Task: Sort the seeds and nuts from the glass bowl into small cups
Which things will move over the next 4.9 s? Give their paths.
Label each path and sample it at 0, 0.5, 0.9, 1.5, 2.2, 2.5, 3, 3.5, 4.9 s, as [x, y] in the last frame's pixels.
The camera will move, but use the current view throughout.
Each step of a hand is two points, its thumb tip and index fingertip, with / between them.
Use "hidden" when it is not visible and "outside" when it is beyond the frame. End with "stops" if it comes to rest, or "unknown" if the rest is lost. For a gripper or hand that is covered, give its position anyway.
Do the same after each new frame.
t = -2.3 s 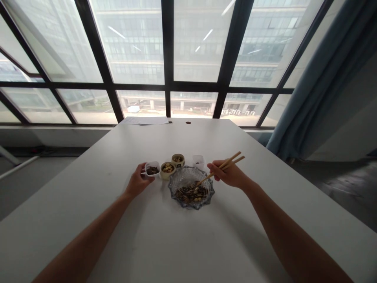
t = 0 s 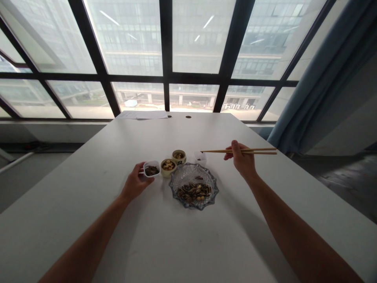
pair of wooden chopsticks: [239, 151] [234, 160] [225, 166] [232, 156] [184, 159] [219, 155] [222, 165] [223, 166] [218, 165]
dark sunflower seed: [199, 178] [199, 178] [197, 179] [196, 171] [153, 166] hidden hidden hidden hidden
right hand: [233, 140]/[227, 151] [219, 155]/[221, 167] [210, 164]/[220, 176] [227, 145]/[225, 158] [173, 154]/[177, 165] [210, 144]/[206, 157] [209, 161]/[213, 173] [207, 164]/[214, 175] [204, 156]/[203, 167]

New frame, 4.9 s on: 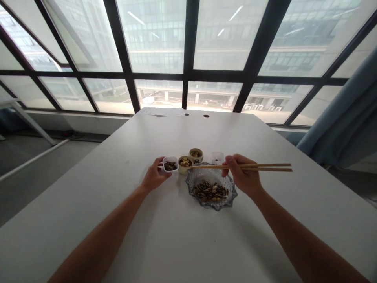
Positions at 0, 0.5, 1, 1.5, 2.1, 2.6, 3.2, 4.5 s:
pair of wooden chopsticks: [242, 167] [219, 156] [241, 171] [242, 172] [238, 171] [241, 164] [207, 155] [240, 172]
dark sunflower seed: hidden hidden hidden hidden [203, 182] [201, 174] [171, 159] hidden
right hand: [227, 156]/[224, 168] [207, 147]/[205, 158] [223, 168]/[228, 181] [223, 175]/[232, 186] [222, 170]/[227, 180] [232, 155]/[229, 164] [194, 150]/[194, 159] [223, 168]/[230, 181]

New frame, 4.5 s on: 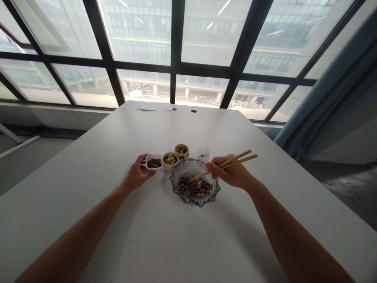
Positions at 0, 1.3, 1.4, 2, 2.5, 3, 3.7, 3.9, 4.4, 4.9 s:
pair of wooden chopsticks: [222, 167] [220, 166] [220, 166] [218, 166] [233, 152] [238, 152] [222, 163] [221, 164] [228, 153] [235, 154]
right hand: [206, 165]/[212, 177] [206, 163]/[210, 176] [205, 164]/[211, 177] [203, 164]/[208, 175] [228, 140]/[221, 152] [226, 142]/[224, 153] [209, 157]/[210, 168] [207, 160]/[211, 172] [226, 140]/[222, 153] [225, 146]/[224, 157]

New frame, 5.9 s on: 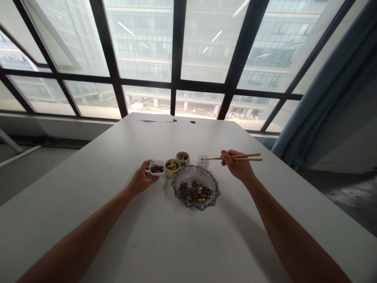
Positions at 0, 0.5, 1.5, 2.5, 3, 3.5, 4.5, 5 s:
pair of wooden chopsticks: [232, 158] [229, 159] [240, 155] [227, 161] [226, 158] [209, 162] [217, 171] [219, 171]
small white square cup of dark seeds: [157, 167] [157, 167] [157, 168] [155, 166] [149, 166] [151, 164] [154, 166] [154, 166]
small pale nut: hidden hidden hidden [195, 178] [193, 165] [170, 158] hidden hidden
left hand: [158, 175]/[154, 162] [158, 176]/[154, 163] [158, 176]/[154, 163] [157, 174]/[150, 157] [152, 171]/[144, 153] [156, 170]/[146, 154] [157, 172]/[150, 158] [157, 173]/[151, 158]
right hand: [219, 150]/[222, 162] [217, 152]/[220, 163] [232, 144]/[227, 158] [221, 149]/[221, 163] [226, 143]/[225, 155] [196, 154]/[195, 166] [204, 165]/[210, 177] [207, 161]/[214, 176]

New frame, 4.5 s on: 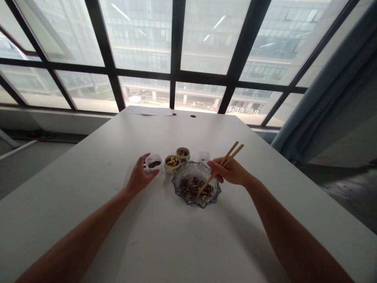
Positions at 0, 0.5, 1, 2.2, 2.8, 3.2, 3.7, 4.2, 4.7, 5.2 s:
pair of wooden chopsticks: [220, 170] [222, 170] [221, 171] [221, 160] [216, 171] [218, 166] [216, 158] [211, 151] [209, 158] [215, 154]
small pale nut: hidden hidden hidden hidden hidden [183, 175] [172, 158] [172, 157] hidden hidden
right hand: [206, 164]/[212, 176] [210, 160]/[217, 175] [205, 167]/[216, 181] [212, 151]/[211, 163] [202, 166]/[208, 178] [210, 157]/[210, 168] [210, 147]/[207, 158] [201, 140]/[198, 153] [194, 152]/[200, 164] [208, 140]/[207, 155]

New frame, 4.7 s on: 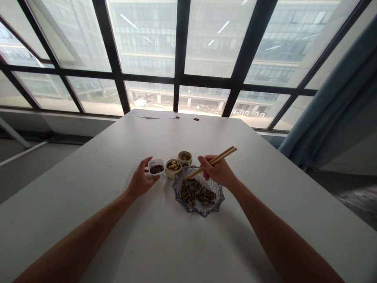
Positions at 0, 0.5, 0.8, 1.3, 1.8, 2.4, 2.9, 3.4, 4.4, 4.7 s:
pair of wooden chopsticks: [211, 164] [217, 159] [209, 168] [217, 166] [226, 162] [216, 165] [214, 171] [214, 168] [217, 168] [217, 166]
dark sunflower seed: hidden [181, 175] [163, 158] hidden hidden hidden hidden hidden hidden hidden
right hand: [196, 157]/[201, 169] [210, 145]/[209, 160] [199, 157]/[192, 166] [202, 155]/[207, 173] [211, 152]/[217, 169] [202, 158]/[207, 172] [202, 165]/[212, 176] [200, 163]/[210, 175] [200, 163]/[207, 175] [203, 160]/[210, 172]

